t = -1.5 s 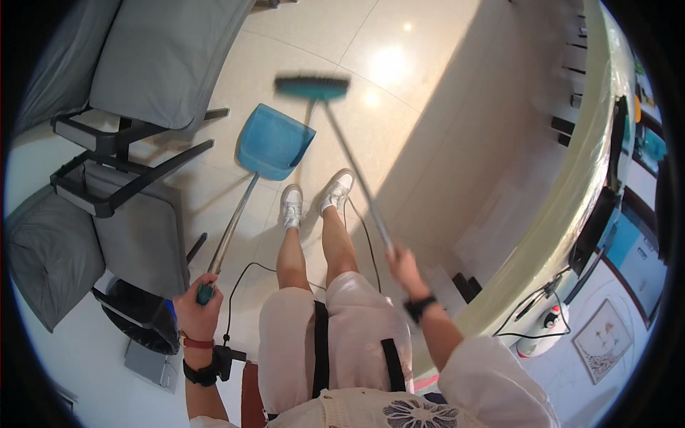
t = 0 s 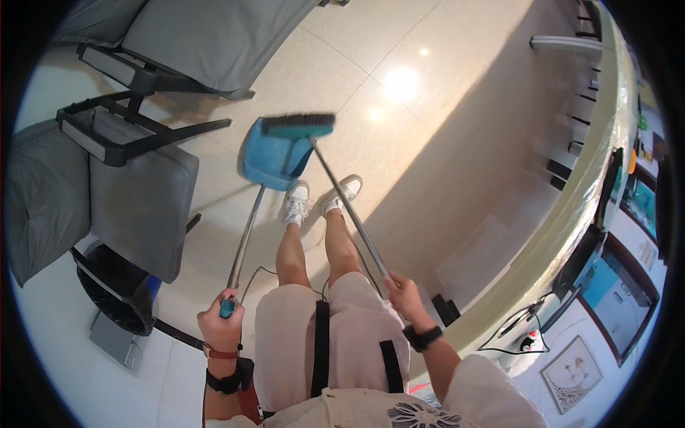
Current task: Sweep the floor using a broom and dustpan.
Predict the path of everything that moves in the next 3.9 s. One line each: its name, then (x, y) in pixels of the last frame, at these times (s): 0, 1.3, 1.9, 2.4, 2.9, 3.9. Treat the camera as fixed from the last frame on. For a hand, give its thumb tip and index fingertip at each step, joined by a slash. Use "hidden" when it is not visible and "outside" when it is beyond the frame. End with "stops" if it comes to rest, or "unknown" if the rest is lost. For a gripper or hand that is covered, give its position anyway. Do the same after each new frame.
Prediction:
teal broom with metal handle: (316, 148) (309, 127) (304, 58) (320, 187) (433, 142) (344, 225)
blue long-handled dustpan: (274, 160) (251, 185) (258, 192) (275, 199) (287, 208) (295, 226)
left hand: (234, 299)/(233, 291) (222, 313)/(219, 306) (226, 316)/(224, 308) (225, 315)/(223, 308) (213, 318)/(212, 311) (206, 318)/(207, 309)
right hand: (390, 273)/(391, 268) (372, 250)/(375, 242) (363, 151)/(364, 150) (386, 292)/(382, 296) (399, 211)/(401, 226) (337, 329)/(342, 340)

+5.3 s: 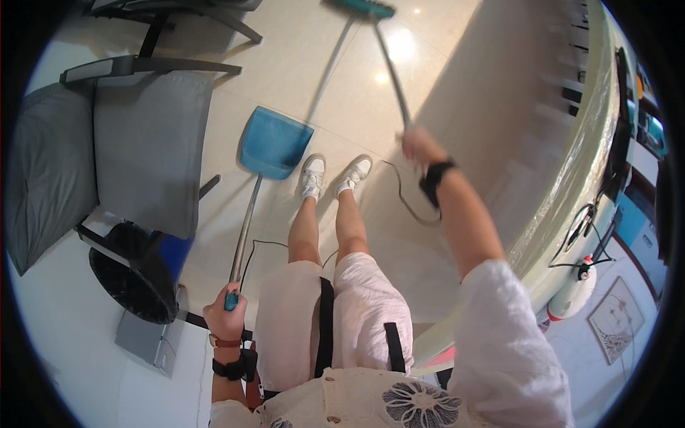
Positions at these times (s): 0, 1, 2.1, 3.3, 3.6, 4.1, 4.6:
teal broom with metal handle: (380, 36) (308, 123) (343, 137) (372, 143) (281, 223) (308, 124) (281, 168)
blue long-handled dustpan: (273, 147) (240, 159) (246, 178) (244, 226) (233, 232) (228, 234) (220, 239)
left hand: (238, 293)/(236, 284) (222, 302)/(219, 294) (225, 312)/(220, 304) (214, 328)/(212, 321) (208, 325)/(206, 318) (215, 334)/(212, 328) (217, 337)/(214, 332)
right hand: (404, 140)/(411, 153) (393, 242)/(403, 247) (406, 272)/(406, 275) (362, 227)/(367, 239) (339, 327)/(346, 334) (329, 225)/(336, 237) (344, 289)/(351, 298)

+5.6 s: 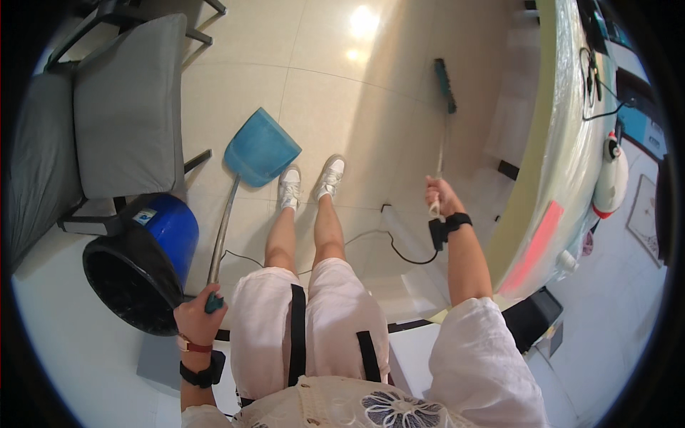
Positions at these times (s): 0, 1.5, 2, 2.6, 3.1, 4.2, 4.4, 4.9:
teal broom with metal handle: (447, 112) (431, 174) (290, 222) (260, 161) (247, 123) (330, 236) (348, 247) (334, 258)
blue long-handled dustpan: (260, 152) (263, 208) (242, 229) (209, 244) (202, 255) (203, 361) outside outside
left hand: (214, 302)/(210, 288) (211, 328)/(210, 317) (211, 327)/(208, 318) (218, 346)/(214, 339) (222, 357)/(218, 351) (237, 411)/(234, 408) outside outside
right hand: (421, 187)/(422, 194) (405, 257)/(408, 265) (353, 323)/(360, 327) (331, 263)/(338, 269) (319, 225)/(329, 235) (390, 309)/(396, 312) (395, 290)/(398, 292) (387, 287)/(393, 289)

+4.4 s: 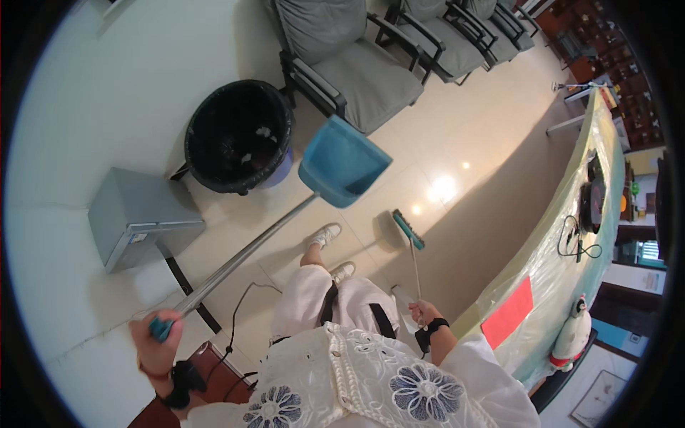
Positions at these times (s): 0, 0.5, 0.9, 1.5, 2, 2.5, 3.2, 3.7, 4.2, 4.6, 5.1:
teal broom with metal handle: (412, 246) (399, 247) (390, 258) (397, 264) (393, 258) (381, 248) (392, 260) (403, 247) (412, 259) (411, 263) (413, 233)
blue long-handled dustpan: (341, 165) (164, 121) (228, 170) (246, 160) (238, 156) (226, 139) (216, 121) (284, 114) (493, 202) (452, 225) (372, 188)
left hand: (182, 316)/(177, 311) (177, 292)/(170, 269) (239, 235)/(237, 233) (259, 337)/(257, 331) (264, 336)/(261, 330) (262, 326)/(258, 318) (269, 313)/(268, 306) (231, 395)/(194, 377) outside (365, 274)/(363, 256) (322, 222)/(320, 213)
right hand: (412, 302)/(413, 305) (404, 300)/(410, 302) (406, 307)/(412, 309) (406, 316)/(412, 318) (409, 306)/(411, 309) (405, 304)/(410, 308) (410, 308)/(413, 312) (402, 300)/(404, 305) (401, 304)/(403, 312) (395, 319)/(398, 322) (423, 303)/(425, 309)

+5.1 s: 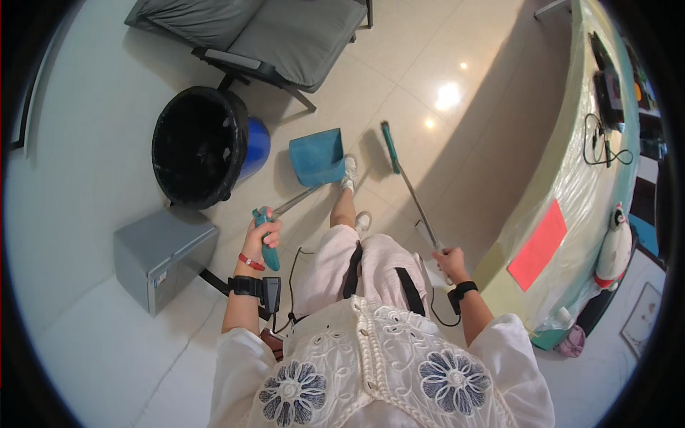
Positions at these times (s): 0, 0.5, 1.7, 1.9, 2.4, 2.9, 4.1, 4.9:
teal broom with metal handle: (405, 175) (400, 131) (343, 74) (381, 103) (344, 61) (351, 64) (356, 81) (363, 83)
blue long-handled dustpan: (318, 160) (315, 114) (303, 139) (315, 149) (302, 151) (302, 155) (294, 138) (308, 143)
left hand: (276, 223)/(271, 214) (262, 186)/(262, 180) (236, 196)/(232, 205) (238, 201)/(235, 211) (223, 212)/(220, 223) (227, 211)/(225, 223) (224, 212)/(225, 221) (228, 207)/(229, 217)
right hand: (436, 252)/(441, 258) (448, 228)/(452, 241) (391, 131)/(392, 140) (457, 173)/(461, 173) (367, 96)/(369, 105) (366, 96)/(366, 98) (413, 155)/(415, 155) (407, 155)/(409, 156)

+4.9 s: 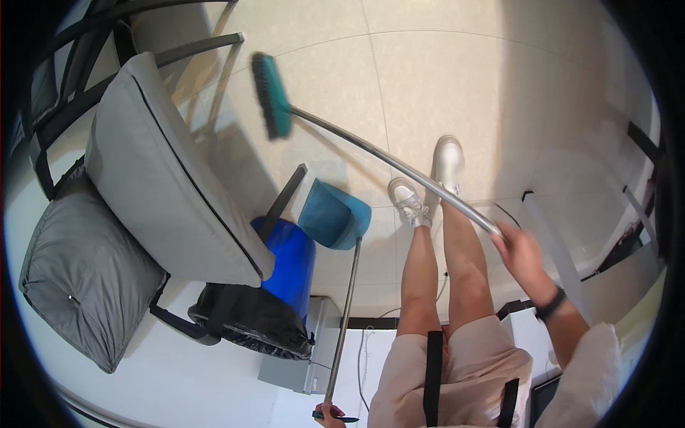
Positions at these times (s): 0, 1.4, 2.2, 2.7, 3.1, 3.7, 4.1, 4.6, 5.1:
teal broom with metal handle: (315, 120) (254, 148) (245, 149) (351, 111) (260, 170) (306, 115) (280, 177) (314, 121) (283, 160)
blue long-handled dustpan: (335, 217) (320, 223) (333, 233) (337, 214) (346, 189) (328, 220) (338, 214) (330, 224) (322, 235)
left hand: (324, 404)/(331, 410) (322, 405)/(327, 408) (322, 404)/(329, 408) (321, 404)/(328, 408) (319, 405)/(327, 408) (331, 394)/(338, 399) (321, 404)/(328, 408) (329, 397)/(335, 400) (334, 393)/(339, 395)
right hand: (488, 232)/(492, 220) (302, 155)/(305, 154) (306, 163)/(310, 165) (553, 225)/(554, 210) (308, 169)/(307, 169) (579, 153)/(573, 132) (352, 144)/(361, 139) (590, 197)/(588, 171) (500, 166)/(505, 148)

